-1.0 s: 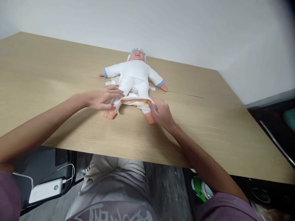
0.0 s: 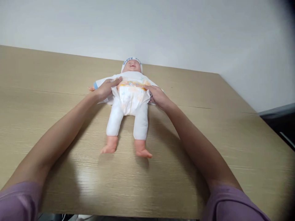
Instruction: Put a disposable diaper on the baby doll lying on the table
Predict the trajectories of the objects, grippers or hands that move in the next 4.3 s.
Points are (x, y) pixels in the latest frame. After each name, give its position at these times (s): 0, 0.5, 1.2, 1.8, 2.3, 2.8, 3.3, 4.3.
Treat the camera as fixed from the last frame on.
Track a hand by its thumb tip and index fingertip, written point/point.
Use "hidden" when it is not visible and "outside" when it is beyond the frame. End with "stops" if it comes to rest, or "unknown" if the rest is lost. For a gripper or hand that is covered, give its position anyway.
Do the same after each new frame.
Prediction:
white disposable diaper: (130, 98) (129, 97) (130, 104) (128, 104) (130, 100) (125, 99) (123, 100) (127, 101)
right hand: (141, 83)/(145, 92) (152, 102)/(157, 102) (151, 103)/(155, 107) (139, 85)/(143, 90) (142, 103)/(137, 87) (126, 89)/(122, 83) (111, 95)/(113, 78) (133, 86)/(128, 82)

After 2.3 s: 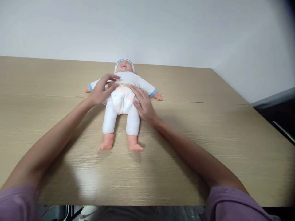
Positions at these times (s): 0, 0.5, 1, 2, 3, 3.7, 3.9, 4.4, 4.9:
left hand: (119, 87)/(120, 79) (101, 102)/(96, 102) (105, 84)/(99, 91) (109, 93)/(110, 90) (119, 112)/(118, 112) (119, 113)/(115, 111) (118, 111)/(108, 105) (121, 111)/(117, 109) (116, 106)/(115, 107)
right hand: (133, 101)/(128, 87) (116, 88)/(113, 83) (106, 96)/(106, 80) (123, 86)/(118, 82) (125, 117)/(125, 114) (126, 116)/(129, 111) (129, 112)/(135, 107) (126, 111)/(130, 114) (129, 109)/(133, 112)

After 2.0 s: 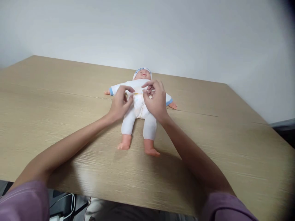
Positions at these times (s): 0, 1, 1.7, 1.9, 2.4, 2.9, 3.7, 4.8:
baby doll in white clothes: (141, 95) (141, 95) (141, 95) (141, 95) (141, 95) (141, 95) (141, 94) outside
white disposable diaper: (140, 104) (142, 103) (142, 104) (142, 104) (142, 104) (142, 105) (141, 104) outside
left hand: (131, 97)/(132, 94) (138, 115)/(137, 115) (138, 116)/(134, 114) (137, 114)/(128, 108) (141, 114)/(136, 112) (138, 109)/(134, 110) (125, 94)/(119, 87) outside/(108, 220)
right hand: (146, 91)/(142, 88) (143, 120)/(142, 118) (143, 120)/(147, 116) (147, 116)/(154, 113) (144, 115)/(147, 119) (149, 114)/(151, 117) (163, 99)/(168, 91) (221, 206)/(213, 178)

